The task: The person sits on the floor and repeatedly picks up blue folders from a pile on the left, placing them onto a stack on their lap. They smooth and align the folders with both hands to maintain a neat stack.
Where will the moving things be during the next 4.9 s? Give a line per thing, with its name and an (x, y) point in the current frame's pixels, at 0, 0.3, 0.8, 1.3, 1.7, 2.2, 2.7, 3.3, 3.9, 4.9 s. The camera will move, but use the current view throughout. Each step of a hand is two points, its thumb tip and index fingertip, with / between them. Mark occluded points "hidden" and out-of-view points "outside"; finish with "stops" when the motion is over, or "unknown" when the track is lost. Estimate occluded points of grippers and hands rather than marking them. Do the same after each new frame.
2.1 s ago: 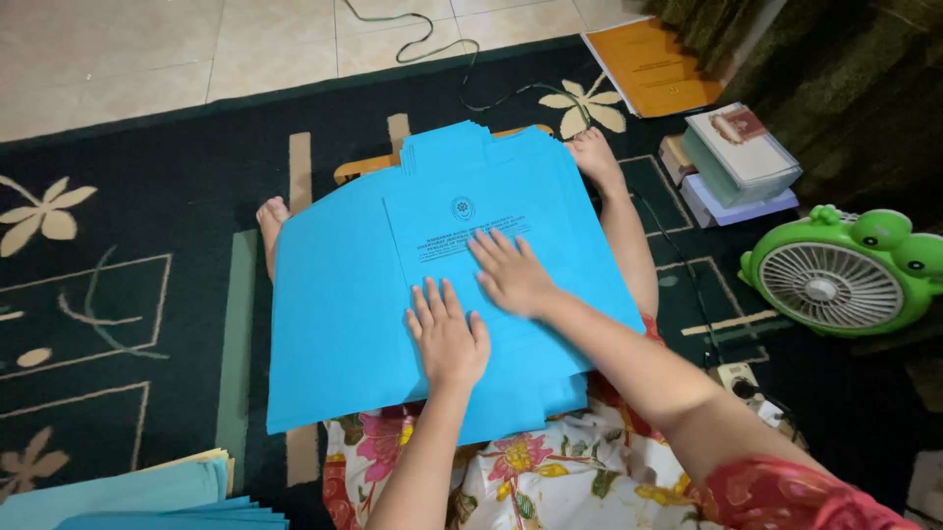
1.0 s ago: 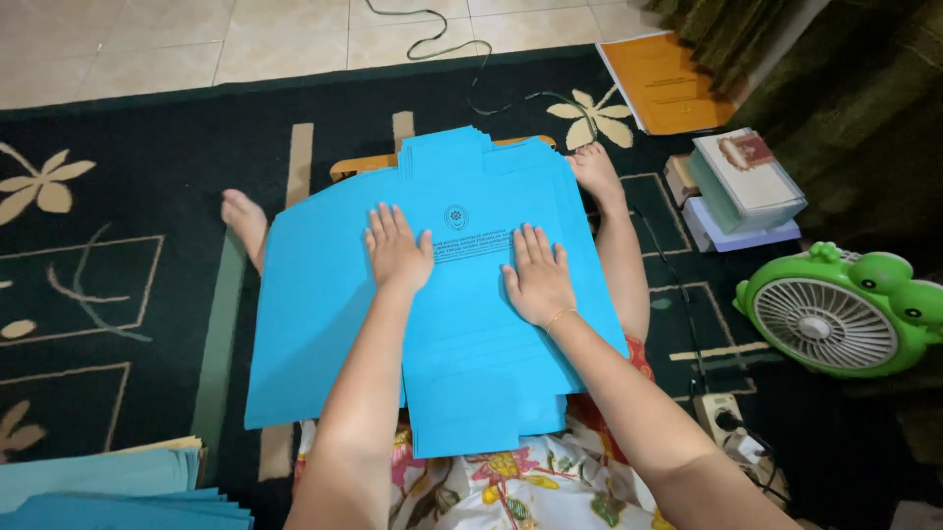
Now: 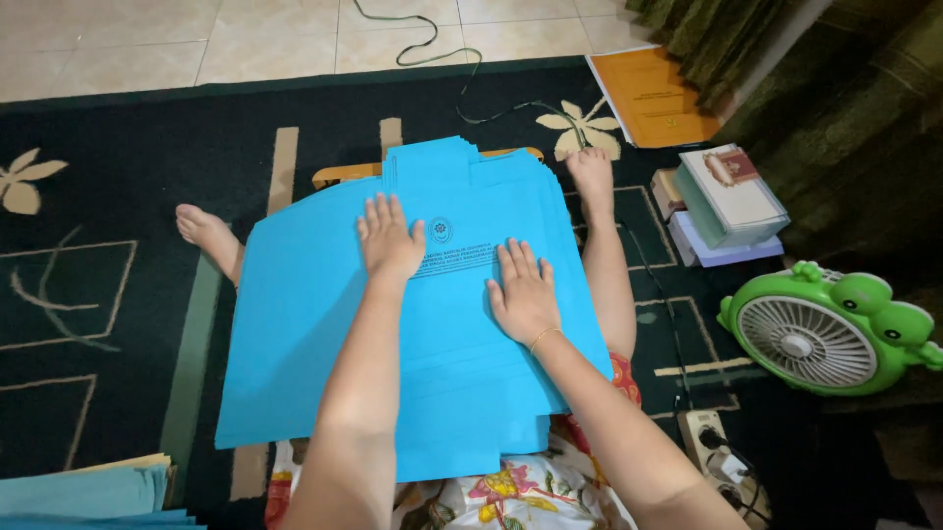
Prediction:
blue paper folder: (449, 306) (449, 308) (453, 311) (452, 308) (451, 310) (458, 312) (450, 325) (192, 451) outside outside
left hand: (421, 223)/(393, 200) (436, 306)/(397, 277) (468, 404)/(492, 368) (436, 242)/(387, 222) (436, 391)/(395, 355) (397, 436)/(379, 409) (391, 429)/(375, 410) outside outside (371, 428)/(338, 398)
right hand: (490, 280)/(500, 250) (489, 281)/(499, 250) (490, 281)/(500, 252) (492, 281)/(501, 253) (492, 279)/(498, 258) (554, 375)/(560, 348) (560, 415)/(571, 394) (361, 498)/(358, 459) outside (440, 469)/(396, 430)

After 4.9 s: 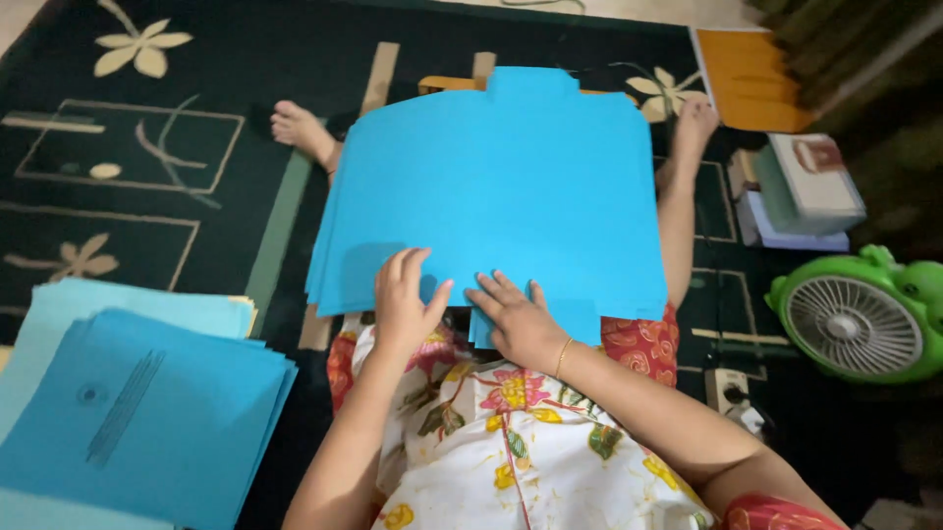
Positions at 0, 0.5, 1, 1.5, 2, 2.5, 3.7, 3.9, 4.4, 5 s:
left hand: (450, 284)/(429, 251) (515, 236)/(487, 197) (520, 236)/(488, 195) (520, 237)/(486, 199) (520, 246)/(488, 206) (522, 244)/(490, 204) (520, 246)/(486, 204) (513, 241)/(485, 206) (495, 236)/(485, 207) (519, 245)/(489, 208)
right hand: (499, 333)/(468, 294) (578, 255)/(607, 231) (574, 120)/(602, 104) (622, 231)/(664, 230) (611, 267)/(625, 238) (560, 134)/(592, 115) (596, 359)/(609, 289) (597, 299)/(607, 272) (492, 286)/(500, 247) (567, 202)/(593, 168)

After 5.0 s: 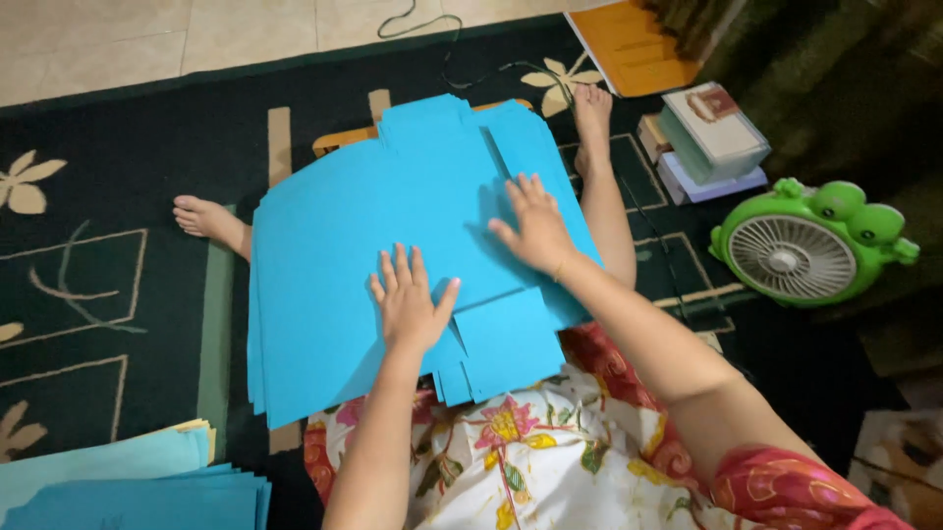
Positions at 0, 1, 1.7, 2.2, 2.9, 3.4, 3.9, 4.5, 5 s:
left hand: (456, 286)/(416, 256) (460, 283)/(419, 250) (459, 279)/(415, 249) (398, 183)/(370, 163) (442, 267)/(419, 231) (407, 137)/(418, 169) (491, 174)/(485, 147) (332, 329)/(285, 338) (256, 410)/(239, 417)
right hand: (490, 227)/(506, 186) (417, 173)/(433, 141) (482, 202)/(516, 156) (482, 203)/(511, 167) (480, 201)/(510, 167) (484, 199)/(513, 165) (485, 201)/(513, 166) stops

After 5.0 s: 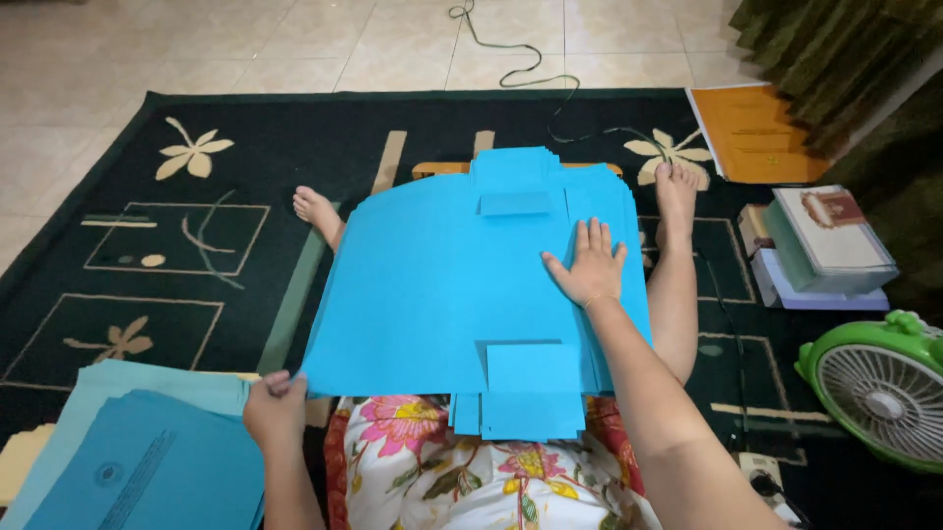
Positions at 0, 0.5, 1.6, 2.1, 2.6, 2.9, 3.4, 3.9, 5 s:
blue paper folder: (479, 287) (490, 281) (525, 289) stops
left hand: (301, 378)/(286, 379) (391, 317)/(378, 319) (520, 307)/(491, 271) (519, 308)/(488, 270) (498, 298)/(490, 269) (499, 301)/(490, 272) (499, 305)/(487, 272) (497, 302)/(488, 270) (507, 303)/(483, 268)
right hand: (545, 253)/(582, 221) (561, 248)/(577, 222) (503, 223)/(517, 197) (559, 300)/(584, 270) (516, 335)/(522, 300) (510, 233)/(512, 207) (562, 264)/(582, 238) (514, 371)/(521, 328) (563, 317)/(581, 284)

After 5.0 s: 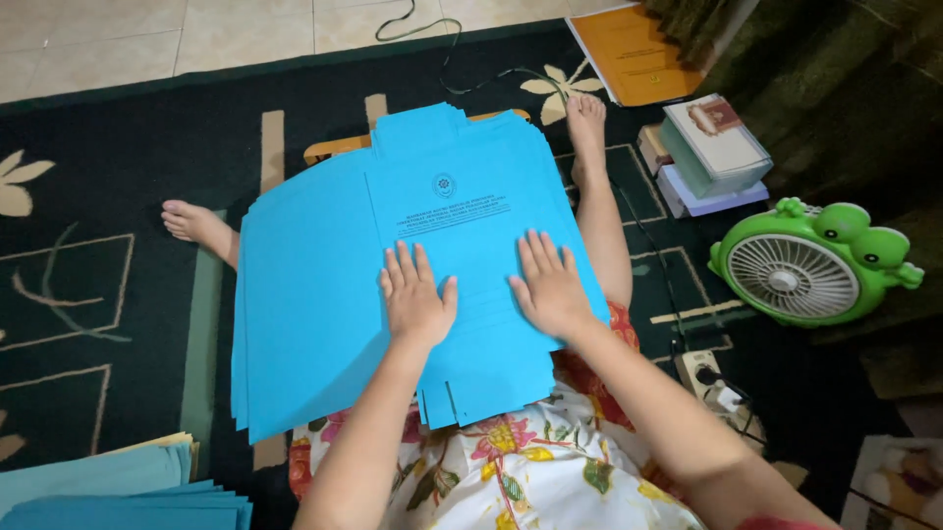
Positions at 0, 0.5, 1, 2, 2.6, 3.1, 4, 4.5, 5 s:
blue paper folder: (466, 261) (469, 251) (468, 255) (473, 257) (477, 260) (479, 262) (481, 269) (491, 276) (216, 418)
left hand: (452, 280)/(417, 250) (474, 204)/(455, 169) (444, 274)/(408, 242) (453, 183)/(434, 157) (448, 304)/(412, 276) (503, 284)/(491, 247) (454, 326)/(419, 296) (429, 364)/(402, 344) (269, 523)/(237, 512)
right hand: (512, 280)/(521, 243) (519, 292)/(525, 253) (518, 287)/(523, 251) (520, 287)/(525, 250) (520, 288)/(525, 251) (522, 289)/(528, 252) (521, 289)/(526, 253) (571, 337)/(588, 309) (381, 369)/(371, 340)

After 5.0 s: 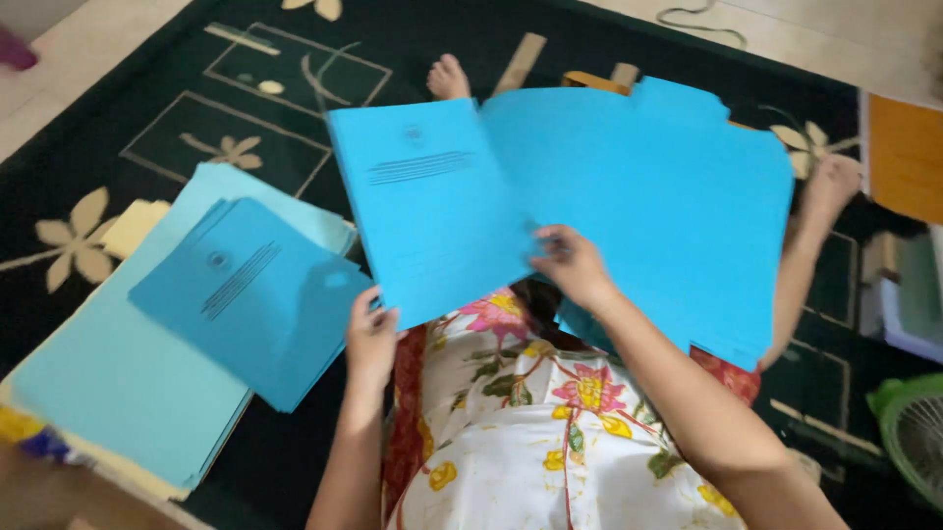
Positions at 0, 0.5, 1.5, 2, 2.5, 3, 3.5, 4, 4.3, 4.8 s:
blue paper folder: (435, 206) (253, 301) (287, 279) stops
blue paper folder: (641, 213) (641, 213) (610, 218) (588, 227) (599, 222) (600, 222) (590, 224) (609, 209) stops
left hand: (395, 311)/(378, 290) (270, 394)/(250, 394) (623, 256)/(603, 207) (628, 253)/(604, 205) (624, 254)/(599, 205) (625, 258)/(601, 210) (628, 259)/(603, 210) (625, 257)/(600, 206) (623, 259)/(600, 208) (613, 254)/(593, 204)
right hand: (535, 263)/(541, 237) (360, 299)/(371, 279) (686, 329)/(727, 312) (713, 159)/(755, 155) (739, 289)/(782, 301) (681, 236)/(724, 225) (701, 171)/(734, 160) (694, 359)/(705, 315) (665, 382)/(701, 318) (684, 330)/(698, 311)

